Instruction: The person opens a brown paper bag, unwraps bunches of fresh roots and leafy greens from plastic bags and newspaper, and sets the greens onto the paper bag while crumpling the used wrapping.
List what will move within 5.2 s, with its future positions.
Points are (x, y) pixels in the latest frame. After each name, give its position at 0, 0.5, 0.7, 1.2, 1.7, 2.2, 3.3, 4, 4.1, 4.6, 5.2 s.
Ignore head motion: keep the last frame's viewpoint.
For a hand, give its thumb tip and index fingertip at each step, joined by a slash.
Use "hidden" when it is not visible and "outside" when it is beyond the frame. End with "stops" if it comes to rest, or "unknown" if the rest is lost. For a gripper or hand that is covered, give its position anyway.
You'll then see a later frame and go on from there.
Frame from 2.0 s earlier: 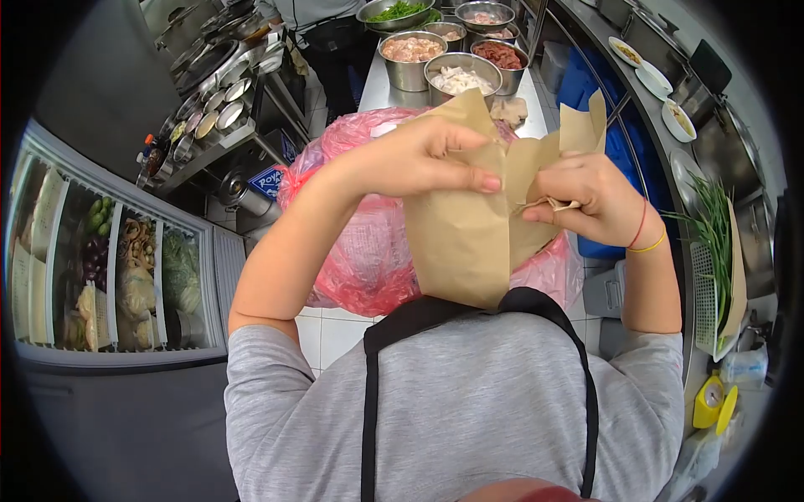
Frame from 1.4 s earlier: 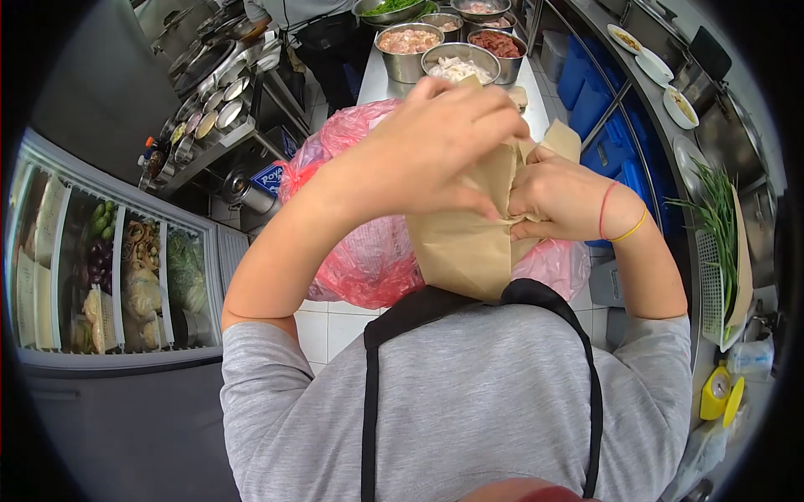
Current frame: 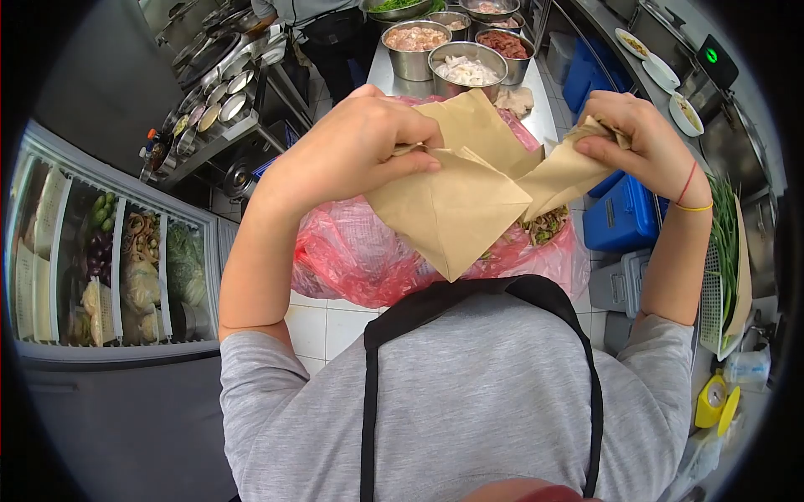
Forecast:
brown paper bag: (477, 195) (482, 177) (486, 174) (571, 108) (598, 111) (544, 199) (487, 234) (514, 266) (518, 265) (503, 263) (491, 246)
left hand: (429, 168)/(422, 156) (428, 148)/(415, 139) (447, 139)/(435, 126) (488, 63)/outside (499, 53)/(505, 42) (577, 160)/(605, 79) (484, 203)/(475, 199) (499, 233)/(489, 212) (501, 231)/(493, 206) (489, 246)/(484, 212) (495, 192)/(487, 202)
right hand: (584, 145)/(599, 130) (621, 142)/(630, 133) (616, 130)/(622, 85) (648, 126)/(648, 116) (661, 199)/(670, 149) (592, 200)/(600, 166) (507, 197)/(518, 189) (536, 199)/(501, 177) (536, 203)/(485, 175) (501, 207)/(463, 222) (513, 209)/(509, 198)

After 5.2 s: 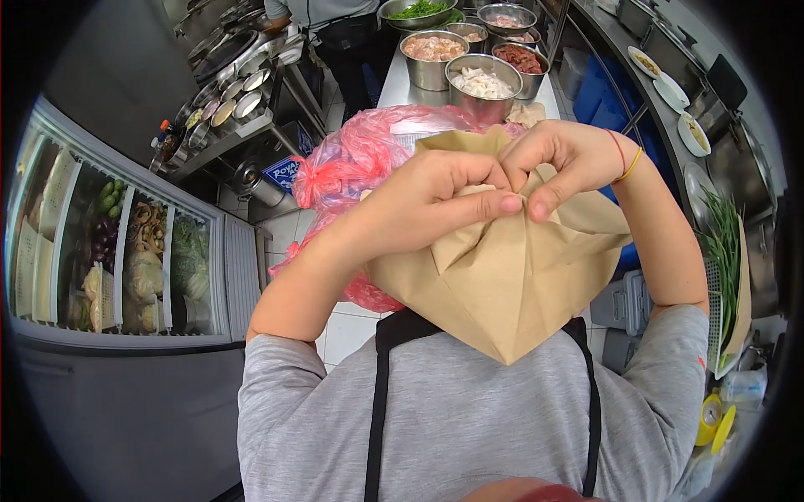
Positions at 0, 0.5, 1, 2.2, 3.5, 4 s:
brown paper bag: (505, 257) (498, 254) (510, 245) (497, 228) (525, 227) (536, 202)
left hand: (512, 206)/(504, 215) (511, 225)/(500, 221) (510, 226)/(508, 221) (504, 201)/(491, 200) (448, 180)/(442, 155) (441, 124)/(365, 37)
right hand: (528, 223)/(524, 212) (518, 227)/(535, 212) (527, 203)/(531, 204) (516, 212)/(531, 196) (592, 189)/(610, 169) (632, 157)/(657, 150)

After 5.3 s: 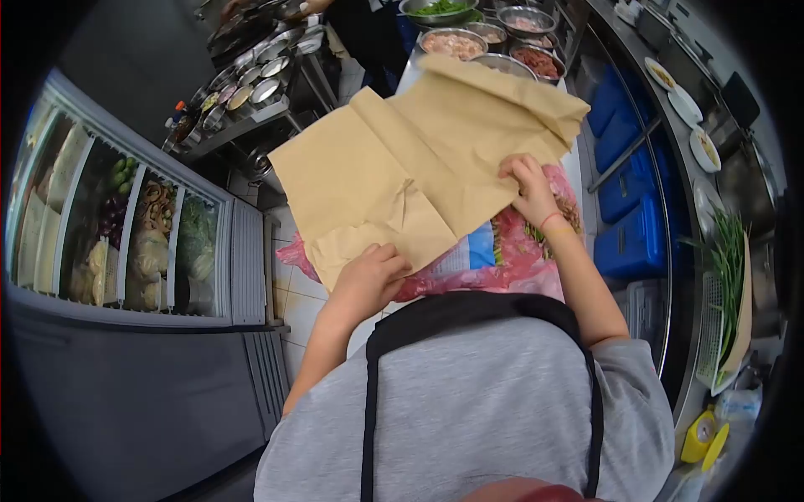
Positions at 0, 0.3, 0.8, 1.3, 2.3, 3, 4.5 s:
brown paper bag: (421, 163) (433, 144) (440, 149) (435, 150) (400, 153) (396, 153) (390, 158)
bunch of cut roots and stem ends: (553, 223) (553, 223) (553, 223) (553, 223) (541, 212) (541, 170) (525, 162)
left hand: (402, 284)/(408, 269) (445, 240)/(434, 168) (452, 231)/(446, 199) (452, 224)/(445, 204) (395, 190)/(383, 178) stops
right hand: (506, 186)/(508, 174) (465, 195)/(470, 186) (534, 222)/(534, 218) (522, 198)/(529, 177) (538, 235)/(549, 206) (543, 185)/(555, 165) (552, 221)/(550, 203)

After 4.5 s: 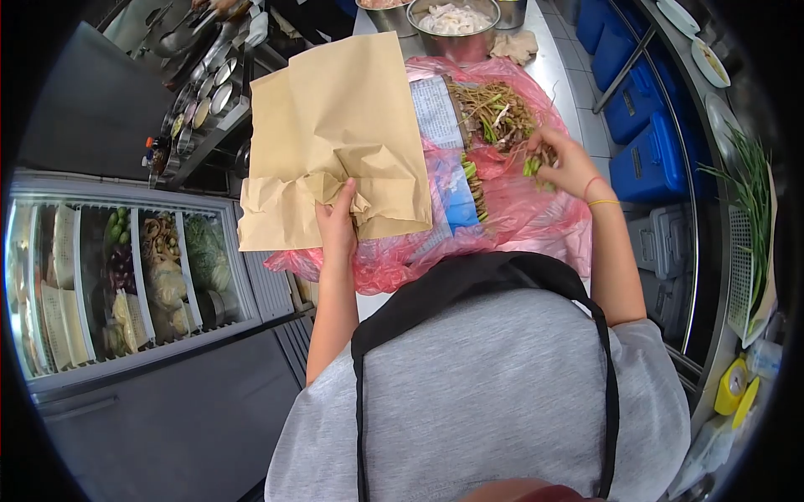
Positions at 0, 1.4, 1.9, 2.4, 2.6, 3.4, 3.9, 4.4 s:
brown paper bag: (337, 144) (332, 147) (354, 155) (398, 152) (425, 120) (360, 108) (433, 102) (504, 46)
left hand: (351, 181)/(338, 170) (352, 182)/(337, 168) (415, 190)/(388, 153) (371, 201)/(347, 166) (284, 208)/(258, 193) (319, 223)/(277, 197) (306, 183)/(244, 163) (327, 156)/(317, 141)
right hand: (543, 171)/(537, 150) (488, 124)/(491, 82) (458, 237)/(445, 133) (519, 156)/(512, 133) (577, 124)/(579, 99) (586, 28)/(578, 0) (623, 82)/(628, 58) (706, 144)/(705, 128)

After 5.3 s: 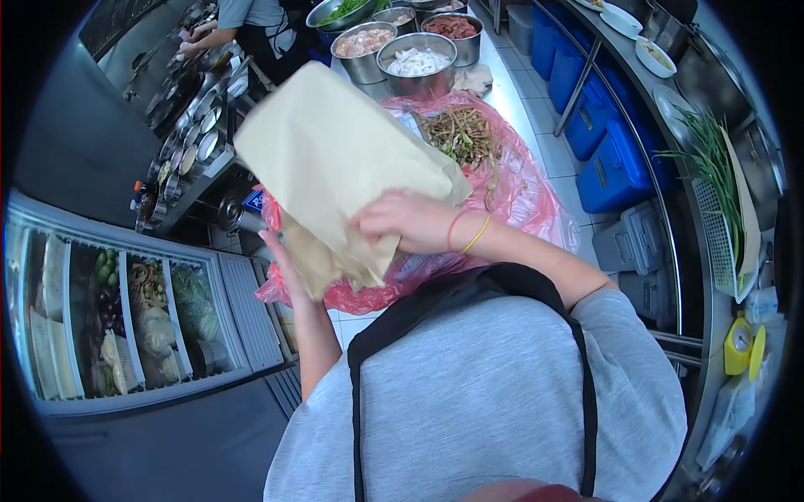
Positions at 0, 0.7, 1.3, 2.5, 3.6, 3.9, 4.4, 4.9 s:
brown paper bag: (342, 169) (288, 233) (292, 188) (227, 213) (217, 246) (219, 249) (211, 239) (228, 200)
pink plastic bag of greens in blue-printed newspaper: (377, 286) (377, 286) (377, 286) (349, 246) (346, 254) (341, 260) (380, 232) (590, 145)
left hand: (278, 224)/(302, 207) (268, 277)/(261, 267) (284, 237)/(284, 221) (197, 283)/(197, 265) (190, 309)/(184, 292) (188, 309)/(184, 293) (183, 302)/(180, 284) (188, 271)/(183, 249)
right hand: (391, 241)/(381, 237) (439, 207)/(438, 177) (378, 205)/(373, 194) (416, 237)/(410, 212) (403, 247)/(389, 236) (380, 226)/(371, 216) (392, 181)/(384, 177) (698, 100)/(688, 81)

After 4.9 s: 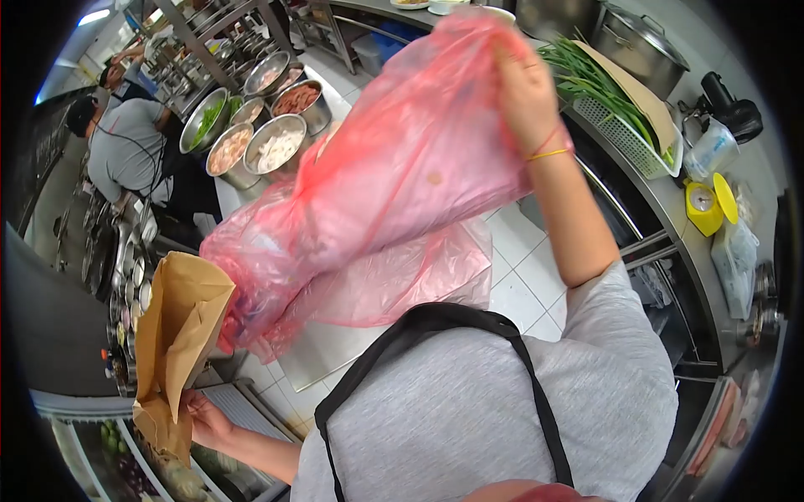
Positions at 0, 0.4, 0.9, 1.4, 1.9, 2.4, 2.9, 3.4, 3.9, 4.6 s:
brown paper bag: (176, 345) (180, 289) (210, 232) (180, 246) (191, 334) (212, 433) (157, 291) (210, 271) (208, 297) (215, 229)
pink plastic bag of greens in blue-printed newspaper: (396, 169) (593, 36) (627, 64) (628, 66) (619, 84) stops
pink plastic bag of greens in black-and-white newspaper: (273, 253) (273, 253) (273, 253) (273, 253) (273, 253) (273, 262) (289, 262) (287, 264) (285, 265) (221, 298)
left hand: (173, 414)/(161, 398) (174, 378)/(157, 357) (177, 320)/(168, 298) (172, 355)/(155, 336) (189, 426)/(173, 405) (213, 458)/(206, 450) (167, 307)/(162, 291) (225, 284)/(216, 275) (223, 318)/(215, 311) (233, 240)/(230, 230)
right hand: (494, 45)/(478, 34) (662, 2)/outside (655, 43)/(658, 43) (636, 63)/(650, 66) (417, 191)/(415, 186) (272, 239)/(259, 217) (281, 255)/(269, 226) (287, 250)/(272, 222) (335, 261)/(340, 242) (299, 247)/(266, 191)

